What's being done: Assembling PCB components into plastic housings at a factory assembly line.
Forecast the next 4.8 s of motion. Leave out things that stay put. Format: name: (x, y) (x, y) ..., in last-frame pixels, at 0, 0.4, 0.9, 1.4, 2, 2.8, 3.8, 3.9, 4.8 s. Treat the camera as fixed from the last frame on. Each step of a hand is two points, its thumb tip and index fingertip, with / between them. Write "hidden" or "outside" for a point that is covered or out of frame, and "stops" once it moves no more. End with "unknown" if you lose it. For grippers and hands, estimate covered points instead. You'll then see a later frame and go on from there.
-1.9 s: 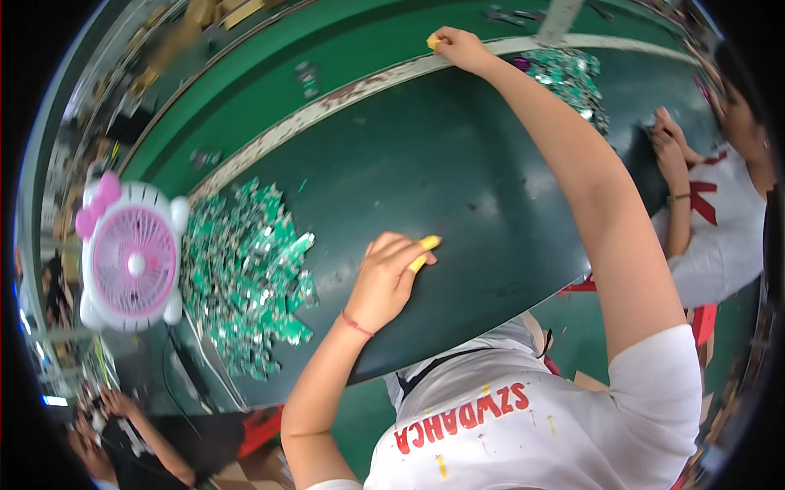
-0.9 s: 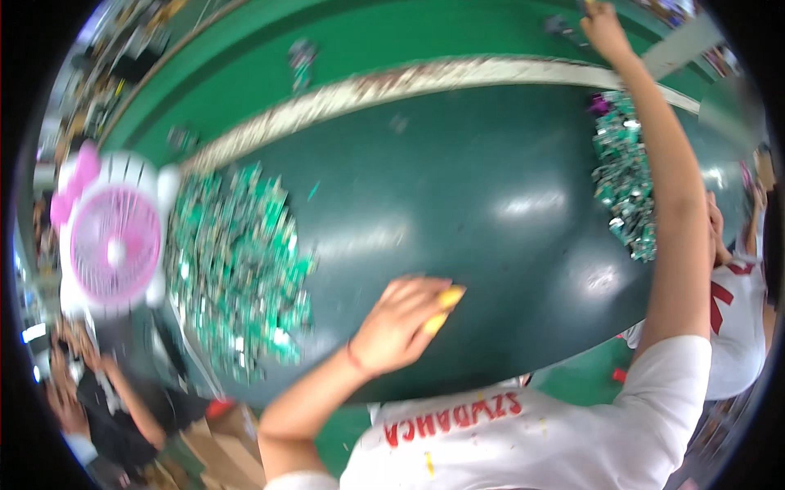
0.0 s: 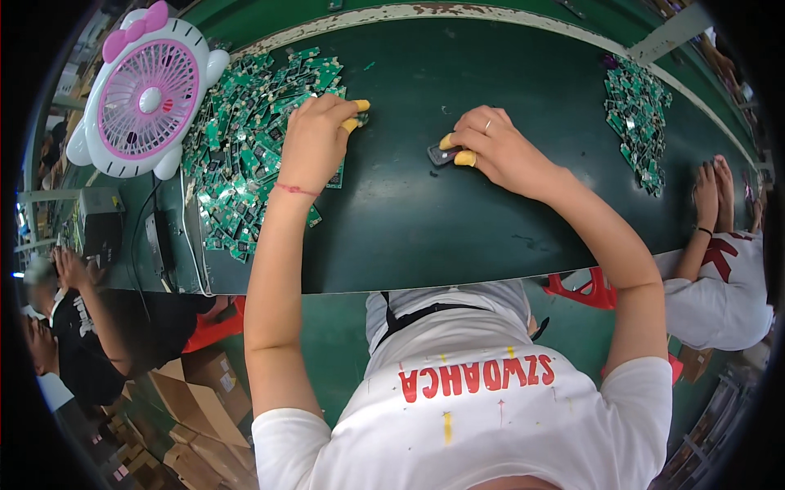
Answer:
grey plastic fan housing: (444, 152) (469, 152) (478, 145) (509, 155) (519, 153) (513, 148) (460, 125) (448, 119) (452, 110)
small green circuit board: (361, 118) (381, 162) (458, 95) (481, 108) (488, 108) (492, 106) (476, 79) (480, 91) (461, 132)
left hand: (340, 124)/(357, 109) (361, 179)/(362, 157) (436, 119)/(451, 88) (439, 139)/(477, 98) (441, 140)/(482, 100) (450, 141)/(484, 99) (467, 123)/(454, 80) (455, 118)/(442, 78) (442, 104)/(434, 67)
right hand: (471, 152)/(450, 142) (466, 139)/(462, 130) (466, 130)/(460, 132) (489, 122)/(468, 145) (493, 124)/(476, 153) (490, 121)/(468, 142) (493, 105)/(483, 84) (499, 110)/(493, 79) (469, 128)/(466, 109)

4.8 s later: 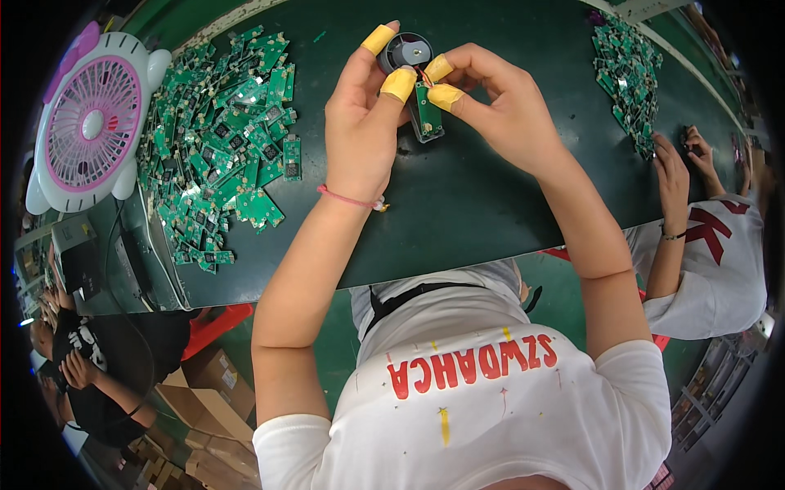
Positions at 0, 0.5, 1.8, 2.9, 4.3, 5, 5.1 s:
grey plastic fan housing: (415, 81) (411, 83) outside stops
small green circuit board: (427, 110) (421, 113) outside stops
left hand: (403, 74)/(392, 31) (396, 75)/(387, 32) (440, 118)/(429, 72) (449, 114)/(453, 84) (453, 115)/(458, 90) (457, 119)/(459, 82) (457, 118)/(452, 74)
right hand: (439, 99)/(434, 76) (430, 101)/(429, 73) outside outside stops

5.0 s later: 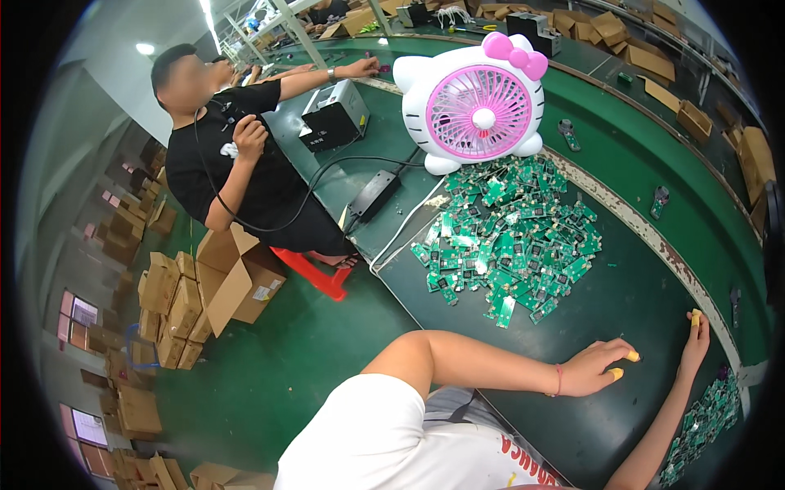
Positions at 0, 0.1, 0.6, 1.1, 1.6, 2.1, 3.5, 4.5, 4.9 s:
left hand: (613, 375)/(633, 358) (613, 374)/(635, 351) (613, 378)/(636, 348) (617, 376)/(635, 350) (613, 380)/(634, 357) (611, 387)/(632, 368) (613, 387)/(628, 371) (607, 383)/(625, 372) (596, 378)/(611, 372)
right hand: (696, 321)/(695, 310) (696, 320)/(696, 310) (696, 320)/(697, 309) (696, 319)/(696, 308) (701, 319)/(712, 308) (691, 327)/(694, 317) (694, 319)/(696, 308) (688, 314)/(689, 302) (680, 312)/(682, 308)

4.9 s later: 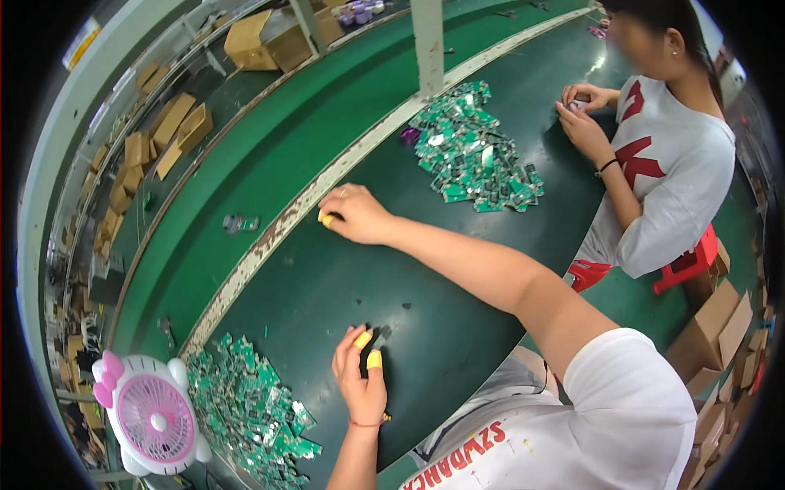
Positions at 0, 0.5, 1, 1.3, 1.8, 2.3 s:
left hand: (374, 355)/(370, 337) (363, 356)/(361, 339) (388, 324)/(390, 314) (380, 330)/(382, 323) (380, 347)/(383, 330) (372, 359)/(373, 342)
right hand: (327, 222)/(326, 217) (317, 225)/(313, 221) (348, 189)/(341, 187) (342, 169)/(328, 156) (355, 119)/(362, 91) (368, 85)/(373, 68)

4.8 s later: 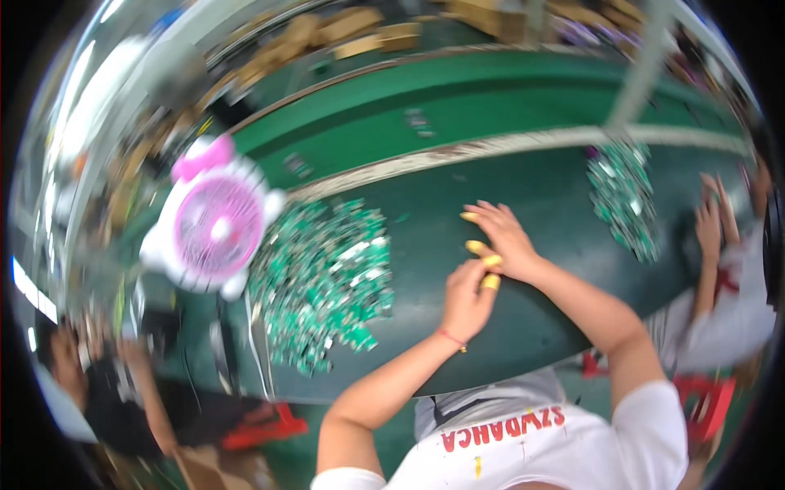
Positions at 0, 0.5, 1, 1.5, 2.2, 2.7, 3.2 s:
left hand: (493, 280)/(496, 266) (470, 292)/(486, 270) (475, 281)/(473, 251) (475, 288)/(474, 257) (479, 288)/(490, 272) (495, 285)/(507, 266) (495, 283)/(508, 269)
right hand: (476, 247)/(469, 216) (469, 257)/(464, 230) (467, 255)/(464, 231) (471, 259)/(465, 236) (468, 255)/(465, 233) (486, 249)/(478, 229) (482, 251)/(474, 230)

